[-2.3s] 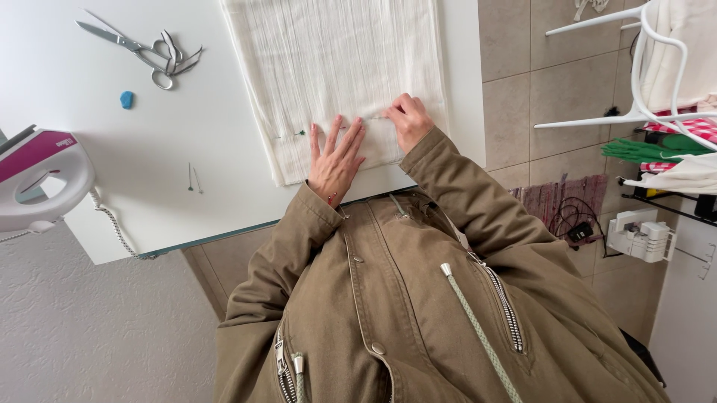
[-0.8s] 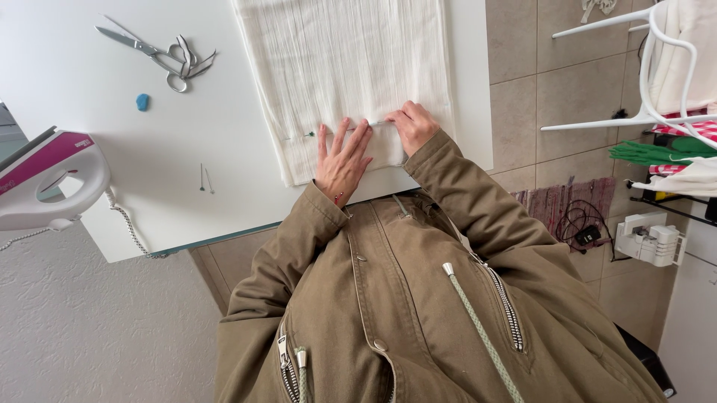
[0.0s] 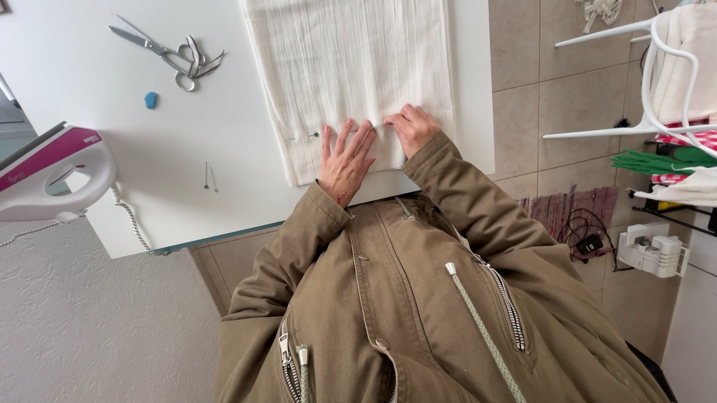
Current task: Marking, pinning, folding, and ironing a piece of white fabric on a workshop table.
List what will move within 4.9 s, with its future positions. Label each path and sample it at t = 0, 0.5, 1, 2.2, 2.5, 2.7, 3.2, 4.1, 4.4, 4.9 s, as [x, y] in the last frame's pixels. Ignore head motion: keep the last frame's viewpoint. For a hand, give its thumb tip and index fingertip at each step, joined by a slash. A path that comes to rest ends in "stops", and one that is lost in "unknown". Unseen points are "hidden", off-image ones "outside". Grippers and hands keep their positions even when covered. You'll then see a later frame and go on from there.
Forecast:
sewing pin with pale head: [213, 179] [213, 179] [209, 170] [431, 114] [441, 112] [440, 112] [433, 113] [426, 111] stops
left hand: [371, 160]/[372, 131] [311, 162]/[298, 138] [206, 175]/[200, 175] [408, 165]/[411, 126] [413, 155]/[420, 120] [420, 150]/[427, 117] [420, 149]/[428, 119] [416, 146]/[418, 120] [379, 151]/[368, 113] [251, 182]/[228, 174]
right hand: [394, 124]/[387, 121] [397, 128]/[393, 118] [402, 149]/[401, 138] [440, 114]/[438, 111] [453, 110]/[450, 110] [456, 112]/[452, 111] [443, 111]/[447, 110] [439, 116]/[440, 108] [444, 131]/[451, 107] [453, 133]/[459, 118]

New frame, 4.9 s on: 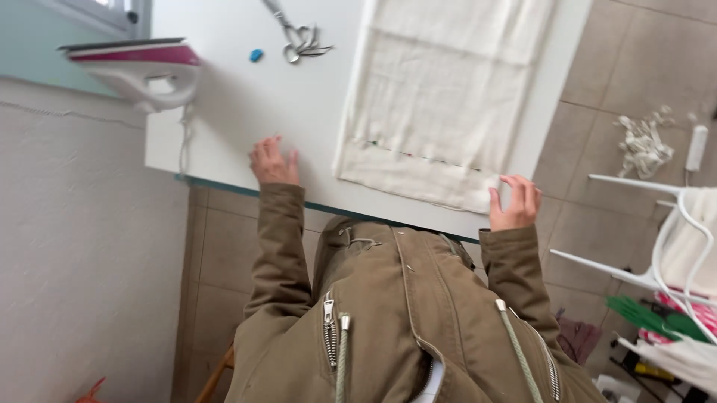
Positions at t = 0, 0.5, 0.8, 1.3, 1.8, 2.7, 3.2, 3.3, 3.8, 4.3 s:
sewing pin with dark head: [275, 141] [274, 143] [276, 139] [442, 212] [517, 176] [505, 174] stops
left hand: [298, 155]/[283, 139] [271, 147]/[269, 147] [276, 144]/[272, 144] [442, 212]/[442, 205] [480, 200]/[499, 178] [476, 196]/[498, 178] [473, 191]/[489, 174] stops
right hand: [489, 191]/[501, 180] [429, 199]/[437, 184] [414, 203]/[419, 189] [444, 215]/[441, 211] [519, 178]/[521, 176] [506, 179]/[509, 175] stops

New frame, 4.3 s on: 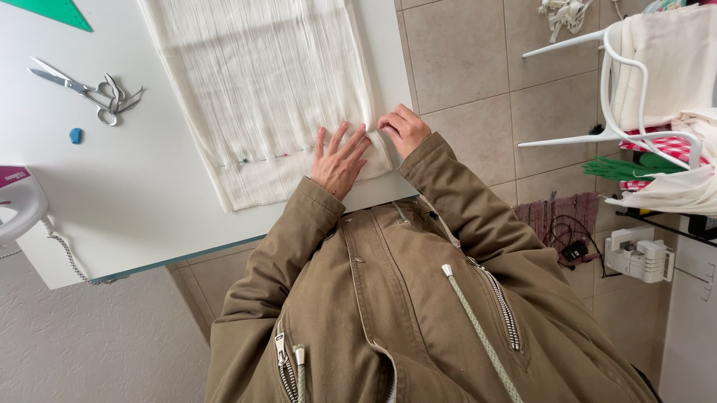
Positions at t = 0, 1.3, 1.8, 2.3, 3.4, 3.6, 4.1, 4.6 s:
long white fabric: [269, 95] [269, 95] [269, 95] [269, 95] [269, 95] [269, 95] [264, 105] [249, 73]
left hand: [363, 162]/[367, 139] [364, 162]/[370, 139] [366, 160]/[371, 139] [365, 161]/[371, 140] [293, 170]/[268, 136] [281, 181]/[244, 149] [231, 195]/[229, 188] [225, 157]/[212, 140]
right hand: [383, 127]/[383, 125] [389, 126]/[388, 124] [385, 128]/[384, 124] [381, 127]/[381, 125] [354, 173]/[344, 131] [353, 177]/[350, 128] [383, 159]/[374, 151] [360, 119]/[371, 78]

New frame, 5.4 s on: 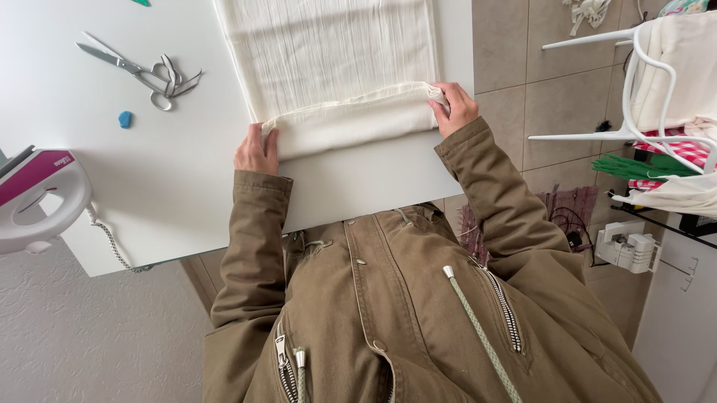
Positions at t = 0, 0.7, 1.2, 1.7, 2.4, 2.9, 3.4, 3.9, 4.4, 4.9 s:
long white fabric: [336, 73] [337, 73] [335, 77] [333, 71] [320, 49] stops
left hand: [273, 130]/[265, 129] [272, 132]/[260, 133] [280, 138]/[262, 139] [303, 148]/[275, 122] [405, 176]/[402, 128] [354, 169]/[345, 130] [339, 166]/[323, 129] [373, 161]/[368, 122] [375, 164]/[368, 124] [340, 162]/[332, 128]
right hand: [431, 99]/[435, 86] [430, 103]/[442, 89] [427, 104]/[441, 84] [427, 105]/[446, 78] [430, 116]/[435, 103] [395, 155]/[400, 108] [390, 155]/[399, 109] [373, 165]/[378, 116] [385, 152]/[389, 107] [383, 154]/[389, 109]

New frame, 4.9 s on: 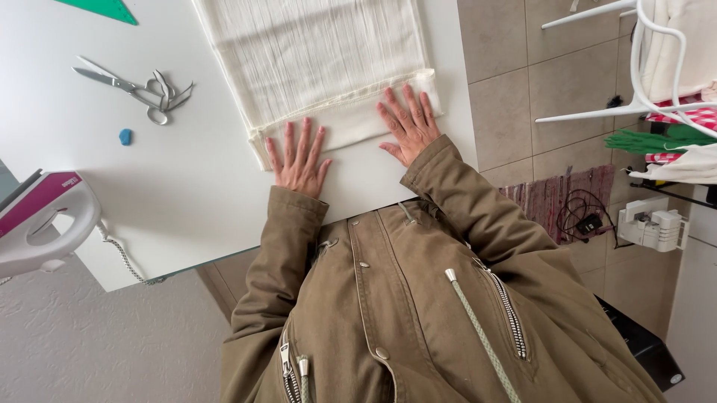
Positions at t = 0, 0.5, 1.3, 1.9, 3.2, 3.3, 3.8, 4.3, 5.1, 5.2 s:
white and magenta iron: [47, 224] [47, 224] outside outside outside [14, 254] [73, 246] [69, 241] [61, 237] [61, 237]
metal scissors with ribbon: [134, 90] [134, 90] [134, 90] [134, 90] [134, 90] [134, 90] [95, 61] [48, 34] stops
left hand: [334, 160]/[322, 127] [305, 166]/[285, 138] [20, 267]/[8, 264] outside [14, 291]/outside [36, 282]/[9, 272] [100, 269]/[67, 273] [100, 262]/[62, 264] [129, 303]/[106, 302] [164, 297]/[144, 293]
right hand: [377, 149]/[378, 103] [371, 150]/[368, 107] [55, 263]/[1, 259] [19, 307]/outside [130, 219]/[71, 225] [145, 176]/[89, 166] [131, 89]/[95, 69] [158, 132]/[130, 98] [263, 204]/[244, 199] [301, 200]/[284, 195]

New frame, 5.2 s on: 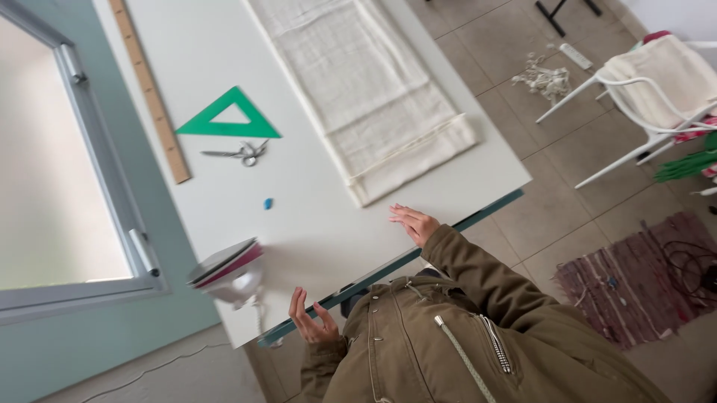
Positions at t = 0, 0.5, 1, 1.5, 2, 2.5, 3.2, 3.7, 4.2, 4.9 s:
left hand: [313, 303]/[301, 292] [481, 239]/[490, 224] [512, 190]/[514, 160] [477, 152]/[465, 130] [478, 147]/[464, 135] [448, 82]/[439, 94] outside outside outside outside
right hand: [404, 221]/[390, 216] [543, 254]/[532, 248] [565, 212]/[554, 208] [561, 183]/[551, 182] [612, 132]/[603, 133] [529, 62]/[523, 65] outside outside outside outside

